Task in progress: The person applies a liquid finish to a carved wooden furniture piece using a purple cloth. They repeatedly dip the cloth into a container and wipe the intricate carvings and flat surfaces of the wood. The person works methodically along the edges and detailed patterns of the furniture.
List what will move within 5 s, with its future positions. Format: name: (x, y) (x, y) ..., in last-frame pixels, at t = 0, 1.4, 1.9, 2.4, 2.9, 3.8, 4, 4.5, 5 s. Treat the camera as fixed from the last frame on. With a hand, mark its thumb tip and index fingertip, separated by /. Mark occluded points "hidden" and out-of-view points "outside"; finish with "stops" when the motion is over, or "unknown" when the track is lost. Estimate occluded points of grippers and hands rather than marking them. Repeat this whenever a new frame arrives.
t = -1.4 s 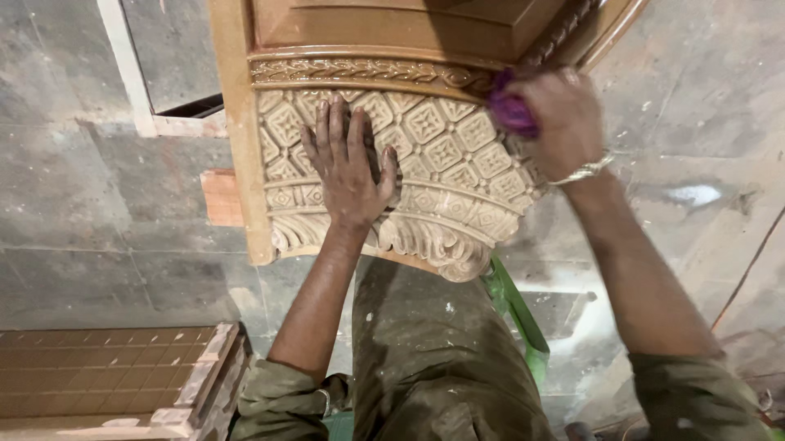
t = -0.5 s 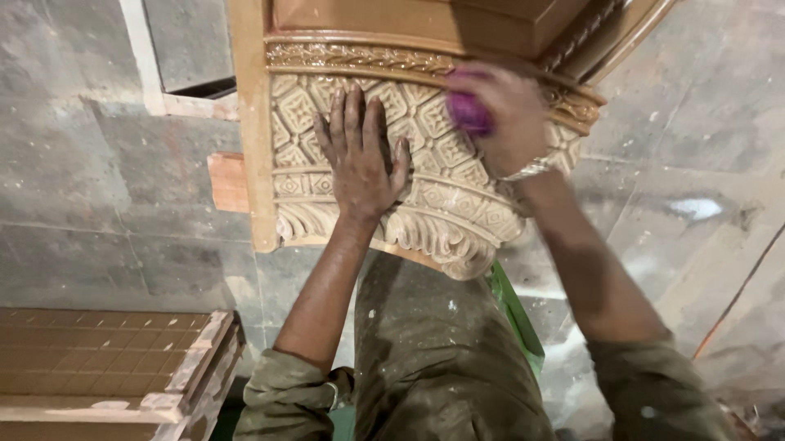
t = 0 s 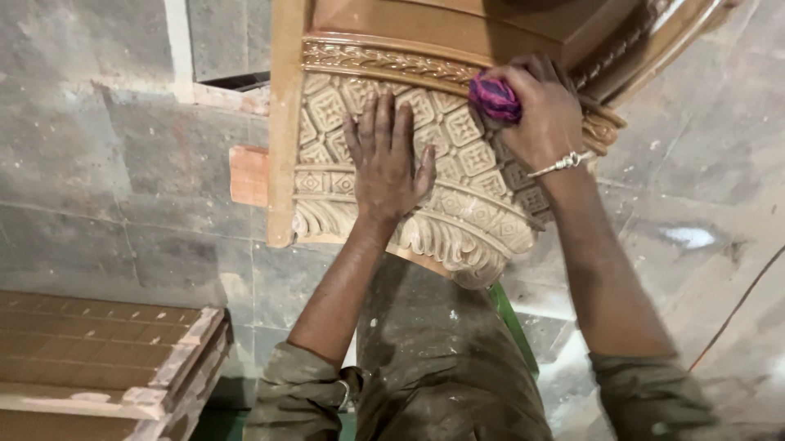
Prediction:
purple cloth: (494, 98) (351, 49) (294, 50) (304, 207) (300, 200) (385, 214) (520, 172) (556, 82) outside
left hand: (428, 143)/(401, 100) (332, 157)/(313, 121) (313, 152)/(278, 116) (205, 142)/(203, 114) (224, 154)/(228, 135) (289, 158)/(295, 137) (339, 164)/(349, 142) (360, 216)/(351, 194) (364, 193)/(358, 174)
right hand: (471, 97)/(477, 69) (379, 81)/(348, 32) (316, 70)/(295, 25) (318, 239)/(290, 213) (317, 218)/(280, 208) (391, 223)/(387, 202) (542, 179)/(531, 135) outside outside

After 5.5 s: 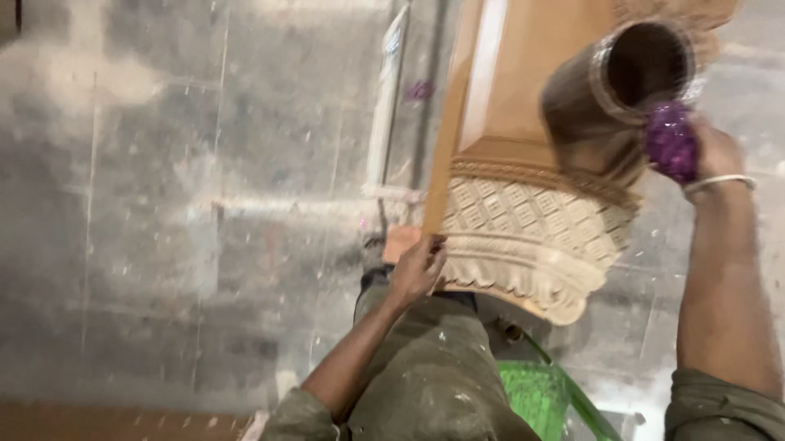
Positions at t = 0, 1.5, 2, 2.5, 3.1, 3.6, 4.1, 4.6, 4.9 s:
purple cloth: (671, 142) (593, 292) (596, 293) (596, 282) (529, 251) (444, 238) (445, 243) (441, 240) (451, 251)
left hand: (442, 252)/(439, 239) (494, 250)/(500, 221) (502, 249)/(510, 219) (503, 247)/(508, 219) (409, 209)/(412, 191) (409, 208)/(408, 187) stops
right hand: (689, 114)/(674, 113) (583, 306)/(589, 288) (592, 297)/(594, 282) (597, 303)/(599, 282) (522, 255)/(515, 243) (447, 252)/(441, 233) (435, 263)/(431, 238) (439, 258)/(434, 236) (442, 265)/(444, 251)

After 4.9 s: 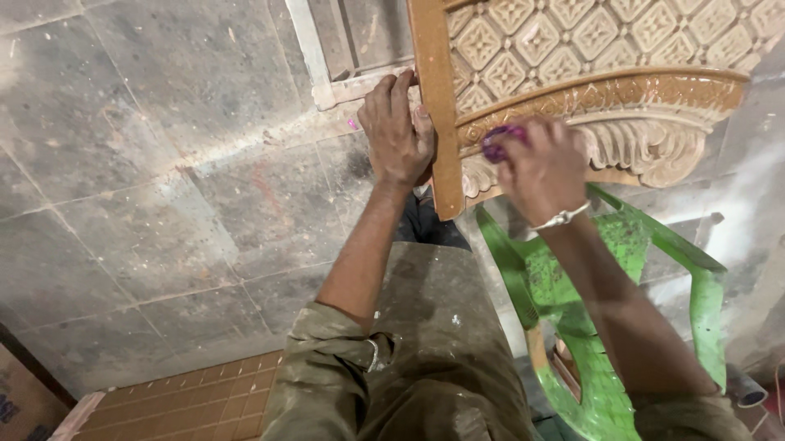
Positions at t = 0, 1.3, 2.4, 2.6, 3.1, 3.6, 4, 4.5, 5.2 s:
purple cloth: (502, 142) (469, 130) outside outside outside (652, 107) (673, 118) (715, 146) (703, 148)
left hand: (422, 105)/(403, 70) (418, 52)/(391, 8) (565, 22)/outside (564, 12)/outside (540, 47)/outside (519, 133)/(501, 99) (520, 164)/(506, 123) (595, 183)/(598, 142) (606, 177)/(607, 133)
right hand: (494, 167)/(491, 146) (472, 132)/(490, 110) outside outside outside (637, 124)/(632, 95) (651, 133)/(649, 112) (692, 156)/(691, 133) (700, 146)/(703, 127)

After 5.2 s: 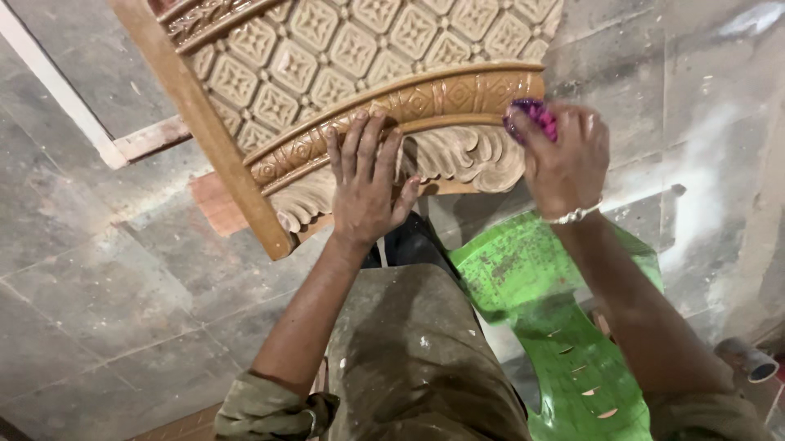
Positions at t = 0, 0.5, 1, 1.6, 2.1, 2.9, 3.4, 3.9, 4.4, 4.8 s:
purple cloth: (530, 120) (553, 76) (538, 111) (478, 85) (454, 106) (364, 122) (399, 102) (353, 124) (349, 109) (333, 132)
left hand: (419, 173)/(398, 127) (422, 170)/(401, 129) (424, 173)/(401, 129) (413, 173)/(394, 131) (410, 174)/(392, 130) (358, 200)/(339, 165) (338, 214)/(319, 180) (327, 217)/(311, 182) (298, 220)/(284, 189) (281, 219)/(269, 191)
right hand: (529, 118)/(520, 98) (544, 118)/(535, 95) (549, 127)/(542, 108) (476, 114)/(462, 90) (472, 123)/(448, 104) (394, 136)/(371, 109) (389, 131)/(381, 105) (347, 134)/(356, 112) (337, 133)/(330, 110) (338, 143)/(328, 126)

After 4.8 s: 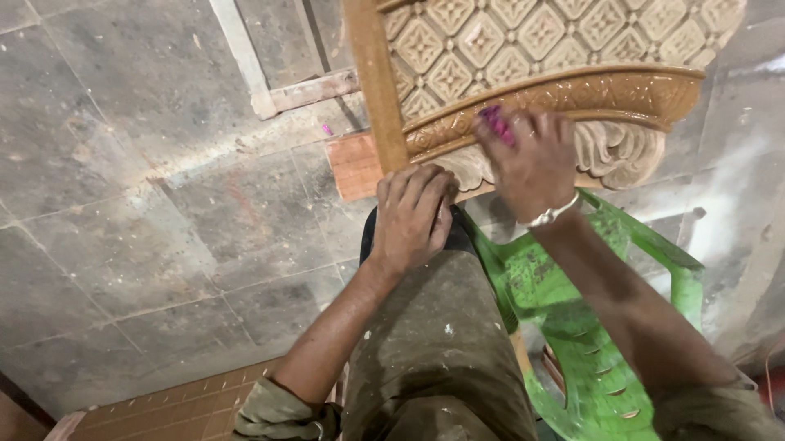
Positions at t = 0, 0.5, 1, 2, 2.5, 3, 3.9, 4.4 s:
purple cloth: (495, 124) (524, 103) (476, 116) (498, 110) (493, 102) (708, 121) (504, 198) (414, 232)
left hand: (446, 202)/(449, 173) (440, 201)/(442, 171) (435, 195)/(433, 169) (438, 191)/(439, 165) (414, 190)/(406, 162) (407, 188)/(393, 158) (331, 187)/(316, 163) (355, 184)/(346, 159)
right hand: (500, 136)/(491, 117) (489, 126)/(487, 112) (481, 135)/(471, 118) (535, 147)/(513, 115) (512, 133)/(489, 107) (682, 143)/(693, 106) unknown

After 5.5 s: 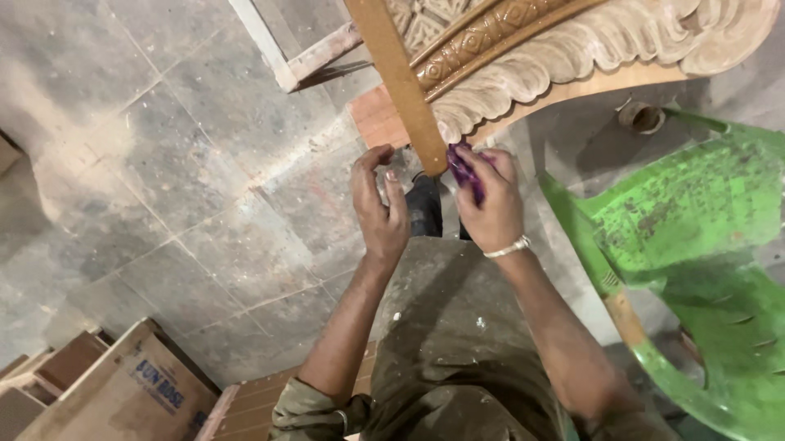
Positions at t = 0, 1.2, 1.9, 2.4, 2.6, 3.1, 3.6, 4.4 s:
purple cloth: (466, 170) (486, 170) (514, 157) (519, 156) (514, 156) (513, 163) (601, 137) (591, 121)
left hand: (391, 171)/(388, 149) (405, 166)/(406, 148) (412, 173)/(413, 154) (413, 174)/(415, 154) (415, 175)/(418, 154) (417, 175)/(419, 156) (439, 183)/(444, 164) (474, 194)/(487, 171)
right hand: (472, 188)/(468, 153) (474, 178)/(486, 157) (495, 161)/(510, 145) (513, 149)/(533, 144) (502, 150)/(522, 149) (516, 145)/(532, 140) (584, 131)/(601, 130) (586, 119)/(610, 117)

